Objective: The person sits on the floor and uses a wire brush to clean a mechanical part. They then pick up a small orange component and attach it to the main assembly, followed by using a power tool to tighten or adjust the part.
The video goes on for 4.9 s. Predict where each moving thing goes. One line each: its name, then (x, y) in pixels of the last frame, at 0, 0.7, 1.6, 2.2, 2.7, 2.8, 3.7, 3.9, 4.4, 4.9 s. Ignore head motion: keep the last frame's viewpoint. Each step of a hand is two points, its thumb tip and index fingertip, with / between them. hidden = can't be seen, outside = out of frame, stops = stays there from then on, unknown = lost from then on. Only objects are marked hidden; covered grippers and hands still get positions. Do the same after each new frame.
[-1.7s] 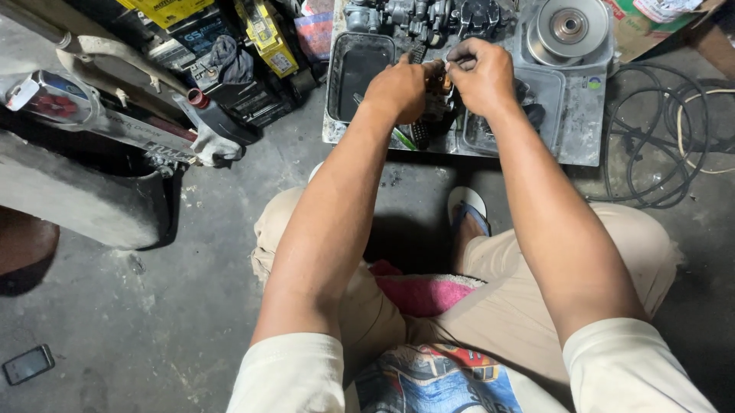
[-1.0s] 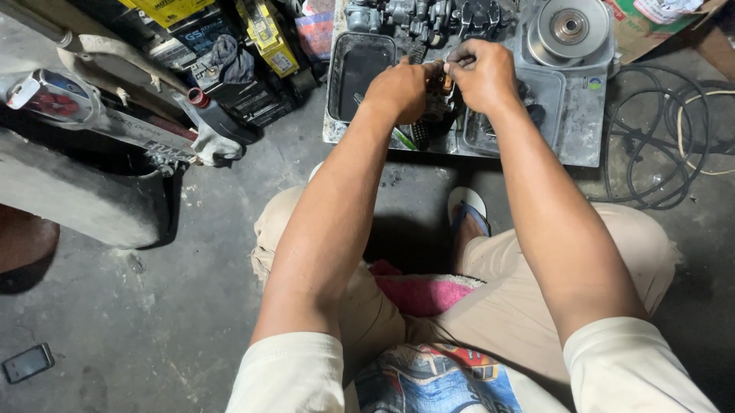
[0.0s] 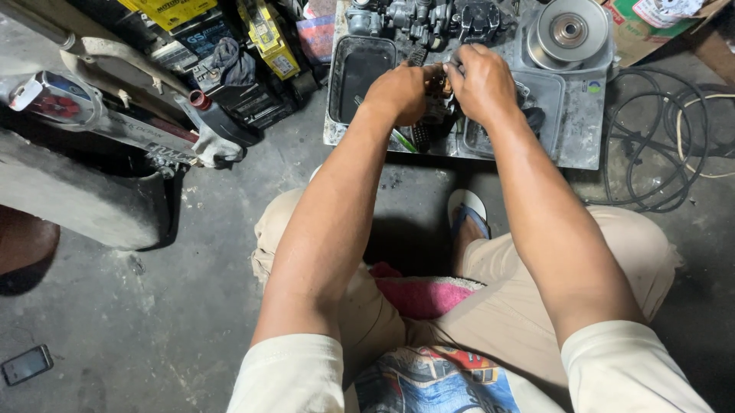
left hand: (410, 96)/(436, 68) (412, 96)/(436, 76) (409, 97)/(432, 76) (411, 96)/(433, 73) (410, 97)/(435, 71) (408, 98)/(432, 74) (412, 95)/(434, 76) (412, 96)/(429, 81) (407, 92)/(436, 70) (410, 93)/(423, 54)
right hand: (454, 67)/(461, 65) (455, 69)/(455, 60) (453, 69)/(452, 60) (453, 72)/(450, 62) (453, 68)/(455, 63) (454, 71)/(452, 67) (455, 74)/(452, 68) (455, 73)/(450, 58) (460, 81)/(452, 63) (443, 123)/(451, 56)

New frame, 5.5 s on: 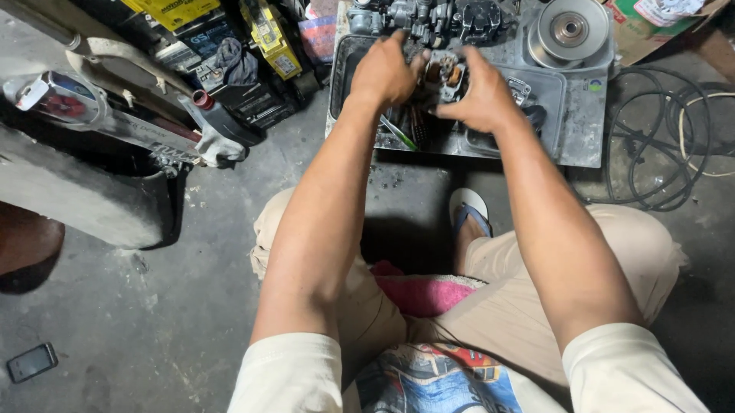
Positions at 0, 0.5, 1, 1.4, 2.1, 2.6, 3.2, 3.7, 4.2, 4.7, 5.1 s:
metal carburetor with orange floats: (439, 79) (442, 46) (432, 40) (425, 42) (415, 40) (403, 21) (384, 13) (380, 7) (398, 17) (407, 22) (396, 9)
left hand: (424, 53)/(399, 34) (439, 25)/(424, 22) (408, 6)/(430, 18) (418, 16)/(416, 27) (422, 19)/(401, 12) (408, 6)/outside outside outside outside (409, 3)/(402, 3) outside
right hand: (442, 113)/(459, 50) (444, 86)/outside (441, 88)/outside (436, 89)/outside (425, 81)/outside (435, 84)/outside (429, 130)/(437, 125) (429, 125)/(438, 120) (427, 16)/(427, 30) (437, 12)/(432, 29) (457, 11)/(447, 12)

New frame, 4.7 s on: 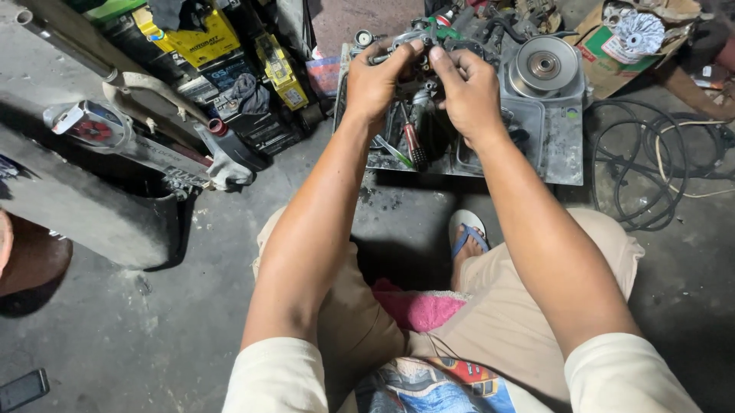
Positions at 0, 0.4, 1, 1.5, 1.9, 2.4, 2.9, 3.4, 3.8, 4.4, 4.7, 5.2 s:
metal carburetor with orange floats: (411, 63) (401, 53) (393, 53) (384, 50) (380, 57) (381, 54) (381, 57) (380, 57) (377, 57) (375, 53) (369, 48) (370, 47)
screwdriver with stars-and-stripes handle: (412, 141) (412, 141) (411, 138) (438, 121) (492, 60) (495, 57) (494, 59) (493, 60) (486, 62) (487, 73) (475, 79) (478, 73)
left hand: (413, 48)/(407, 48) (400, 33)/(385, 41) (397, 37)/(371, 35) (393, 36)/(366, 34) (398, 52)/(361, 39) (399, 49)/(357, 40) (400, 51)/(362, 39) (399, 50)/(363, 37) (398, 55)/(359, 41) (402, 60)/(364, 35) (393, 51)/(357, 34) (393, 53)/(358, 29)
right hand: (437, 56)/(433, 69) (454, 55)/(446, 56) (425, 152)/(422, 148) (441, 119)/(455, 135) (520, 56)/(518, 69) (518, 65)/(518, 47) (512, 66)/(516, 49) (511, 68)/(515, 49) (503, 80)/(508, 50) (531, 58)/(514, 65) (519, 63)/(496, 84) (494, 84)/(502, 67)

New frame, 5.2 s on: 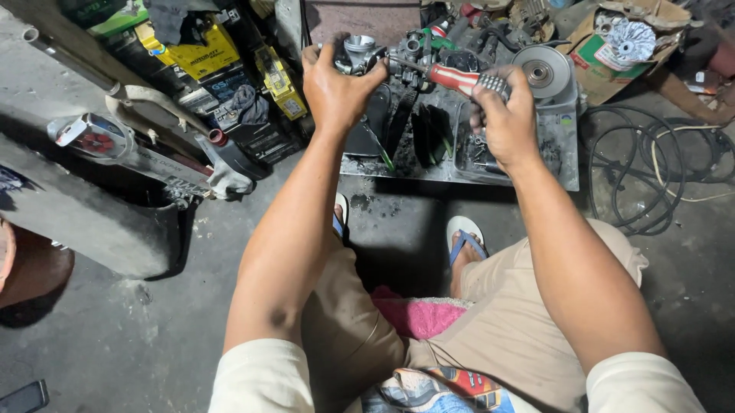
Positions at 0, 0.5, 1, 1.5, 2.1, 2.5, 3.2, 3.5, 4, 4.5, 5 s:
metal carburetor with orange floats: (358, 59) (359, 57) (359, 56) (359, 54) (353, 51) (365, 58) (367, 65) (371, 68) (380, 67) (407, 66) (431, 66)
screwdriver with stars-and-stripes handle: (462, 81) (456, 86) (447, 96) (450, 101) (440, 99) (429, 103) (395, 131) (407, 146) stops
left hand: (382, 64)/(347, 41) (384, 64)/(348, 38) (382, 66)/(349, 36) (387, 68)/(353, 30) (378, 65)/(344, 28) (342, 29)/(343, 50) (328, 34)/(338, 60) (333, 35)/(340, 62) (344, 35)/(345, 65) (377, 37)/(387, 63) (396, 41)/(404, 65)
right hand: (480, 91)/(488, 75) (501, 76)/(484, 85) (459, 102)/(464, 98) (457, 114)/(465, 91) (457, 105)/(454, 103) (447, 115)/(454, 108) (420, 157)/(431, 139) (423, 162)/(425, 159) (434, 105)/(435, 93) (442, 58)/(435, 63) (430, 84)/(452, 62)

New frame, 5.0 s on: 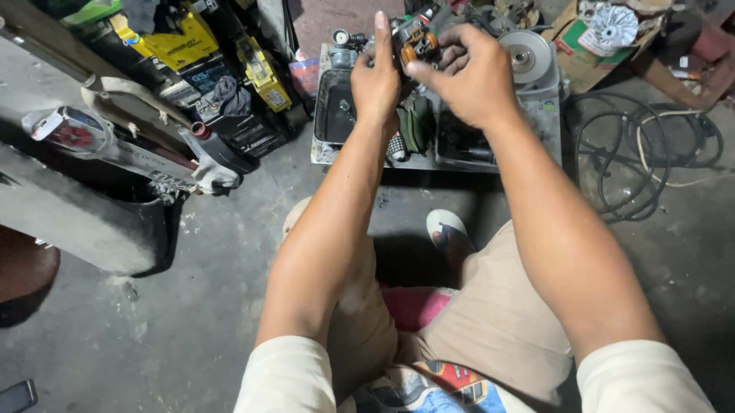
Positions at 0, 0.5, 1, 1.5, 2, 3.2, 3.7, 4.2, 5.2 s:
metal carburetor with orange floats: (418, 53) (395, 71) (416, 78) (428, 81) (445, 81) (428, 83) (425, 81) (418, 81) (420, 78)
silver carburetor float bowl cover: (480, 115) (480, 115) (486, 119) hidden hidden (452, 53) (479, 34) (482, 112) (479, 118)
left hand: (381, 27)/(390, 52) (349, 56)/(382, 70) (373, 57)/(410, 70) (386, 58)/(418, 74) (409, 57)/(439, 72) (396, 52)/(413, 86) (385, 52)/(405, 80) (380, 56)/(405, 76) (379, 52)/(406, 74)
right hand: (418, 71)/(439, 49) (466, 32)/(478, 39) (494, 116)/(515, 112) (494, 131)/(483, 114) (478, 129)/(475, 123) (442, 94)/(457, 26) (475, 67)/(494, 7) (482, 123)/(488, 109) (474, 128)/(470, 114)

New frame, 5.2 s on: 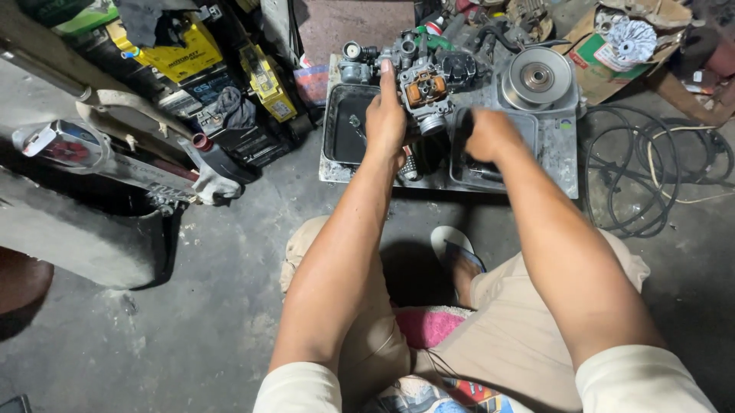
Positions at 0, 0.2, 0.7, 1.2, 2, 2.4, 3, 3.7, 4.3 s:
small brass jet: hidden (468, 86) (440, 82) (430, 91) hidden hidden hidden hidden hidden
left hand: (384, 68)/(410, 89) (388, 67)/(400, 91) (389, 67)/(393, 86) (397, 73)/(387, 83) (406, 72)/(391, 76) stops
right hand: (477, 141)/(473, 126) (474, 89)/(478, 81) (449, 94)/(447, 75) (443, 93)/(443, 84) (444, 85)/(465, 102) (443, 87)/(461, 107) (440, 89)/(459, 105) (438, 93)/(455, 101) (444, 90)/(458, 108)

